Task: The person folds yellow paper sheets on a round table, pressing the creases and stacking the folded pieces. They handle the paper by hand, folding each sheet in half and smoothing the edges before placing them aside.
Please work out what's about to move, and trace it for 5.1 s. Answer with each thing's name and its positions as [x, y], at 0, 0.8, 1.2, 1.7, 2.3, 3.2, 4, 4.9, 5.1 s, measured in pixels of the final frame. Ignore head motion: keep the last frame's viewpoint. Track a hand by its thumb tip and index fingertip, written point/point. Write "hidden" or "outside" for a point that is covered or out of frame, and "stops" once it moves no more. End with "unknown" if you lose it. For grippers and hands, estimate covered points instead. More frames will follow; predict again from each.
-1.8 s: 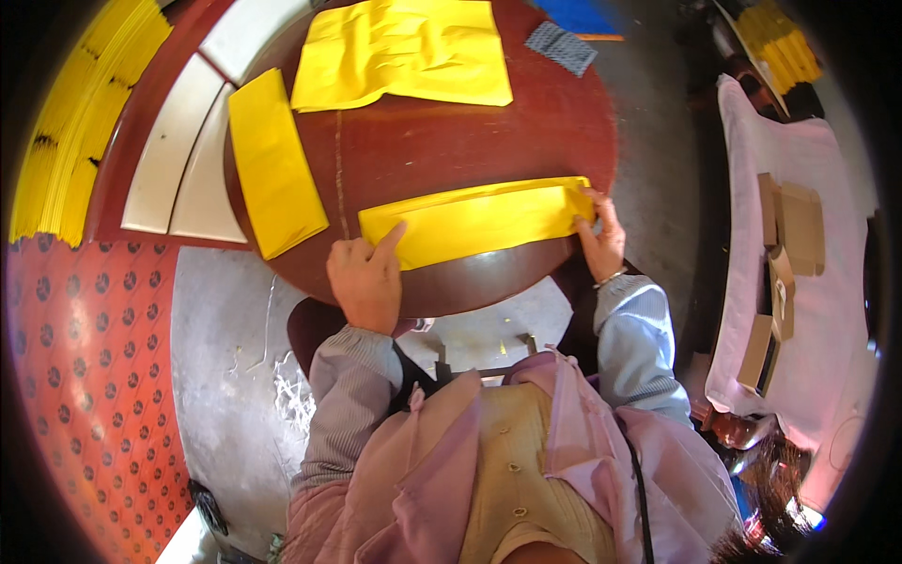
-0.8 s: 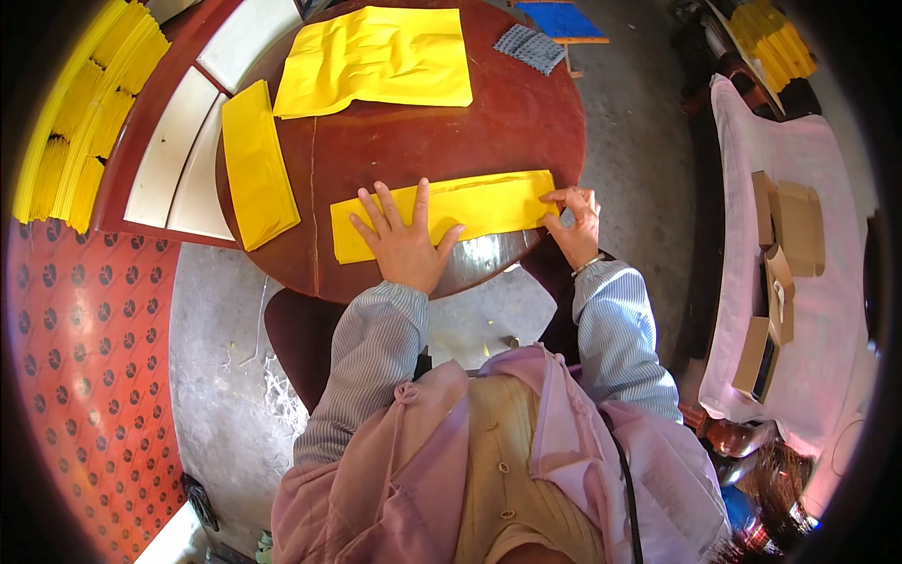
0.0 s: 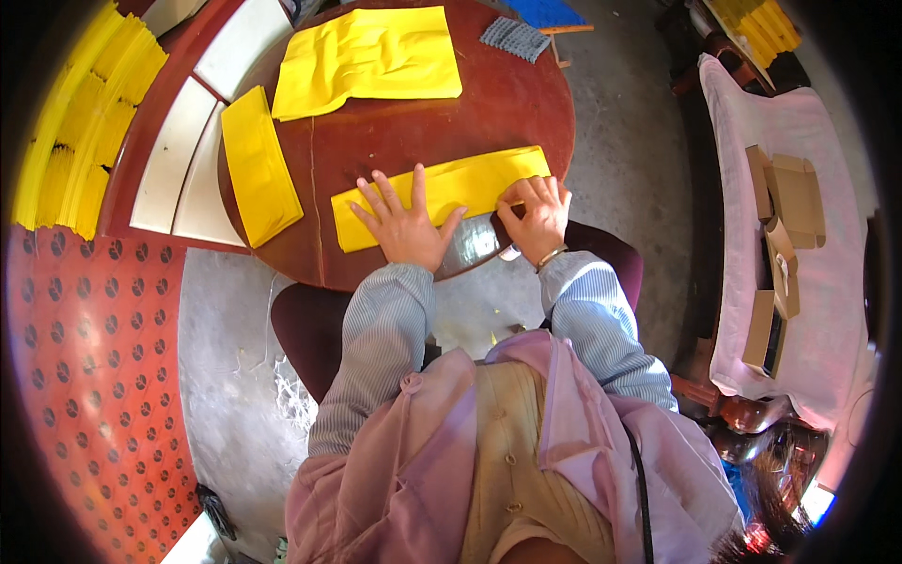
left hand: [458, 208]/[418, 165] [365, 236]/[326, 203] [427, 208]/[395, 170] [419, 199]/[415, 164] [420, 218]/[425, 186] [406, 232]/[404, 210] [402, 237]/[395, 221] [401, 210]/[407, 186] [407, 213]/[423, 193]
right hand: [495, 202]/[502, 197] [498, 183]/[499, 147] [502, 179]/[504, 142] [467, 191]/[453, 164] [450, 215]/[437, 193] [462, 216]/[454, 197] [489, 214]/[489, 203] [505, 192]/[506, 177] [485, 203]/[466, 183]

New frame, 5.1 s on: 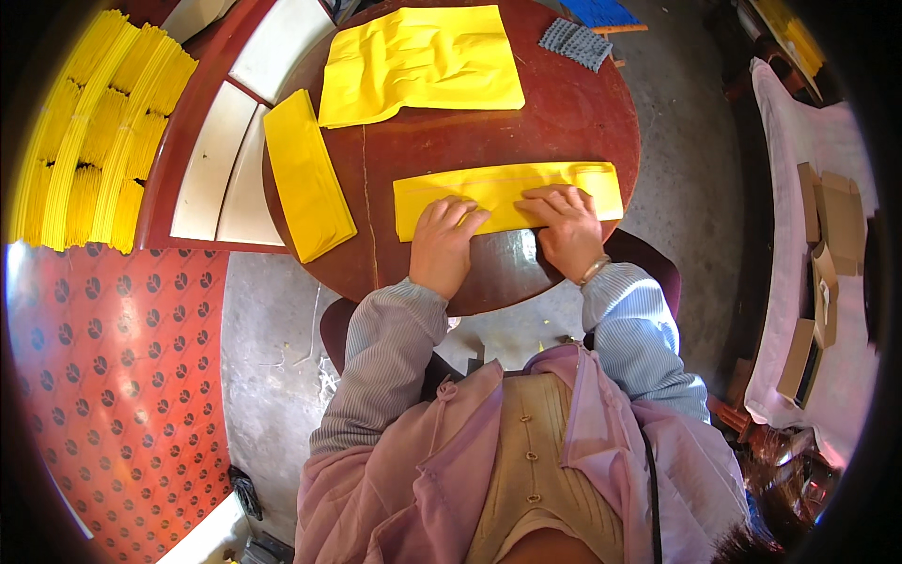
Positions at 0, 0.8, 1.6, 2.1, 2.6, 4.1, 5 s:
left hand: [465, 233]/[483, 214] [478, 234]/[479, 217] [489, 236]/[503, 216] [453, 254]/[443, 245] [478, 238]/[481, 224] [464, 238]/[465, 222] [447, 226]/[439, 223]
right hand: [546, 225]/[527, 204] [525, 237]/[517, 216] [566, 221]/[569, 206] [589, 231]/[593, 224] [549, 236]/[537, 216] [576, 225]/[579, 218] [589, 219]/[600, 222]

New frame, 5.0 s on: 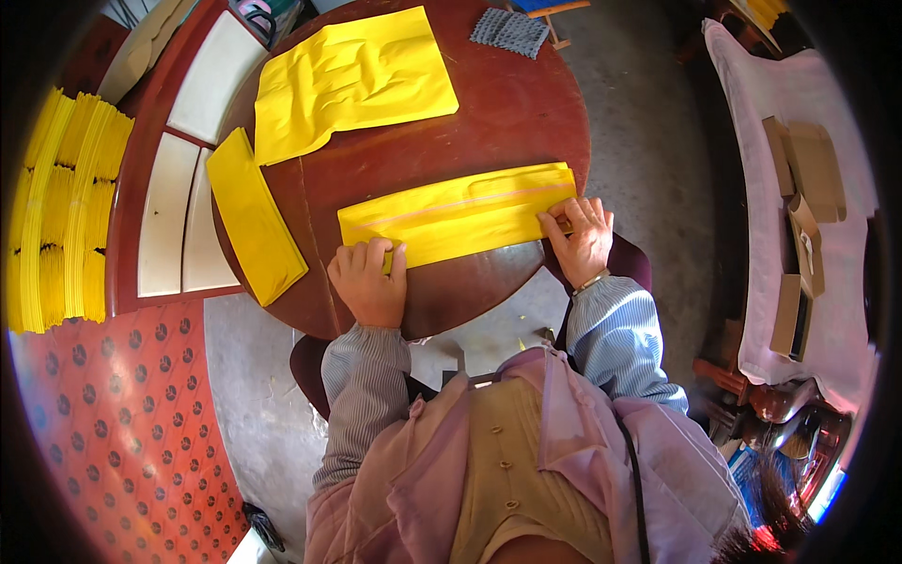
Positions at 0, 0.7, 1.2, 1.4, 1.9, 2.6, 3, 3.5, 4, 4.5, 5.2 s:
left hand: [397, 247]/[388, 246] [414, 251]/[425, 229] [379, 278]/[378, 269] [393, 265]/[379, 258] [406, 255]/[426, 228] [408, 261]/[406, 245] [425, 226]/[397, 221] [428, 218]/[408, 186] [434, 218]/[426, 180] [429, 219]/[379, 183] [428, 219]/[372, 184]
right hand: [544, 215]/[556, 217] [465, 248]/[459, 232] [520, 228]/[519, 217] [538, 220]/[540, 213] [559, 215]/[565, 208] [531, 234]/[535, 225] [546, 212]/[557, 213] [555, 210]/[565, 208] [440, 229]/[432, 186] [520, 199]/[535, 156] [520, 197]/[533, 156]

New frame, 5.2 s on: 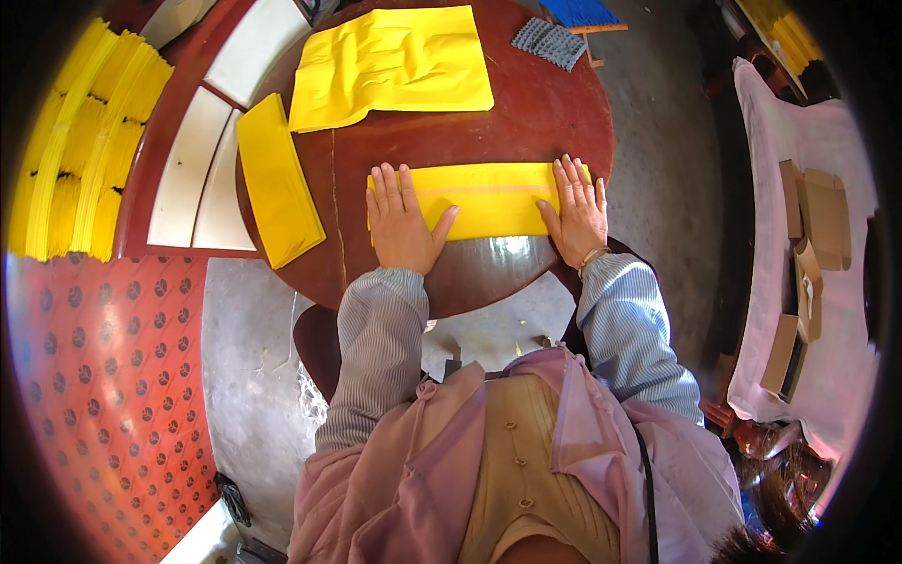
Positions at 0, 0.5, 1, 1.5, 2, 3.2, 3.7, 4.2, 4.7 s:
folded yellow paper with pink stripe: [483, 200] [481, 198] [471, 256] [465, 265] [429, 129] [450, 209] [452, 221] stops
left hand: [449, 208]/[400, 166] [486, 204]/[450, 156] [477, 272]/[467, 214] [438, 287]/[443, 273] [416, 142]/[417, 105] [375, 236]/[377, 225] [415, 271]/[389, 225] [408, 276]/[384, 235] [399, 232]/[380, 192]
right hand: [540, 200]/[557, 163] [538, 197]/[556, 159] [542, 273]/[555, 255] [543, 282]/[529, 267] [487, 188]/[464, 166] [494, 198]/[488, 187] [456, 291]/[449, 235] [459, 295]/[454, 238] [563, 228]/[561, 207]

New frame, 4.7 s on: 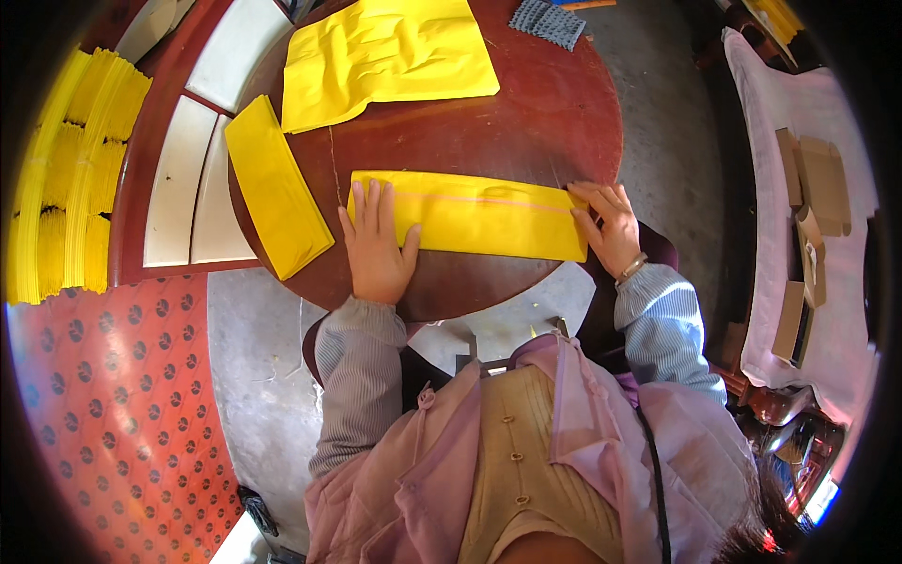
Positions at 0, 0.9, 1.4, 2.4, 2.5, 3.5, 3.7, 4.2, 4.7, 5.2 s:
folded yellow paper with pink stripe: [471, 214] [462, 221] [471, 205] [479, 211] [478, 210] [473, 215] [484, 249] [480, 261] [518, 268] [281, 215]
left hand: [409, 227]/[386, 187] [357, 203]/[331, 169] [496, 264]/[502, 228] [478, 213]/[461, 167] [478, 214]/[460, 168] [417, 211]/[374, 172] [427, 233]/[387, 190] [427, 316]/[418, 308] [483, 281]/[495, 265] [239, 219]/[246, 196]
right hand: [578, 210]/[574, 189] [578, 233]/[576, 228] [579, 209]/[581, 196] [551, 256]/[549, 243] [550, 256]/[548, 242] [534, 224]/[542, 181] [574, 245]/[574, 226] [576, 253]/[568, 253] [623, 285]/[610, 280] [416, 276]/[405, 268]

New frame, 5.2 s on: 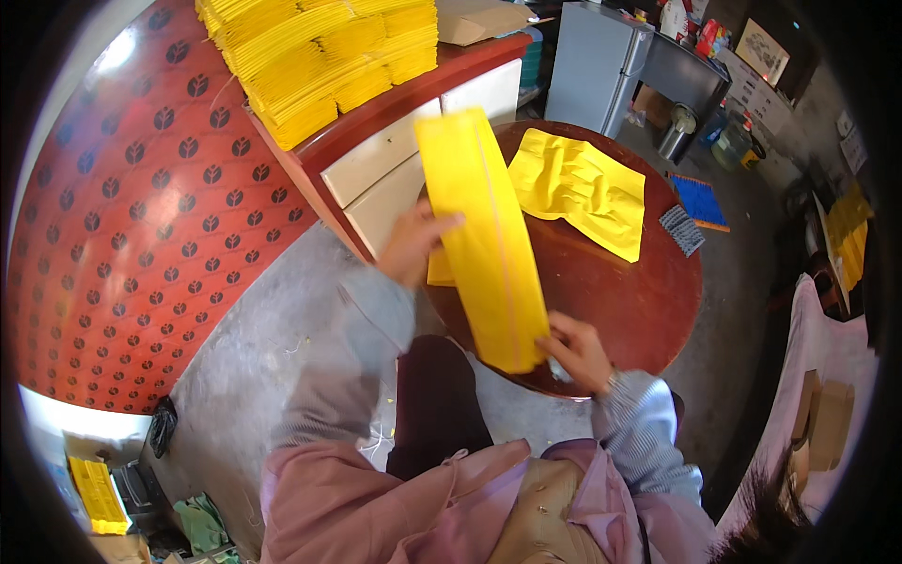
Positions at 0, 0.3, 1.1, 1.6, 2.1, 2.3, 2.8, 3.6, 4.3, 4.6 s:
folded yellow paper with pink stripe: [483, 240] [450, 180] [460, 226] [461, 222] [461, 223] [463, 224] [466, 221] [466, 233] [461, 230] [463, 225]
left hand: [454, 217]/[461, 208] [438, 148]/[444, 144] [441, 187]/[430, 185] [467, 186]/[461, 162] [481, 196]/[466, 169] [478, 210]/[463, 173] [492, 294]/[473, 243] [472, 270]/[460, 225] [462, 188]/[447, 161] [465, 242]/[466, 204]
right hand: [538, 342]/[531, 332] [468, 253]/[463, 253] [478, 273]/[475, 272] [477, 272]/[477, 276] [478, 270]/[477, 276] [495, 250]/[495, 252] [488, 154]/[491, 155] [484, 157]/[488, 164] [487, 139]/[488, 137] [443, 174]/[434, 167]

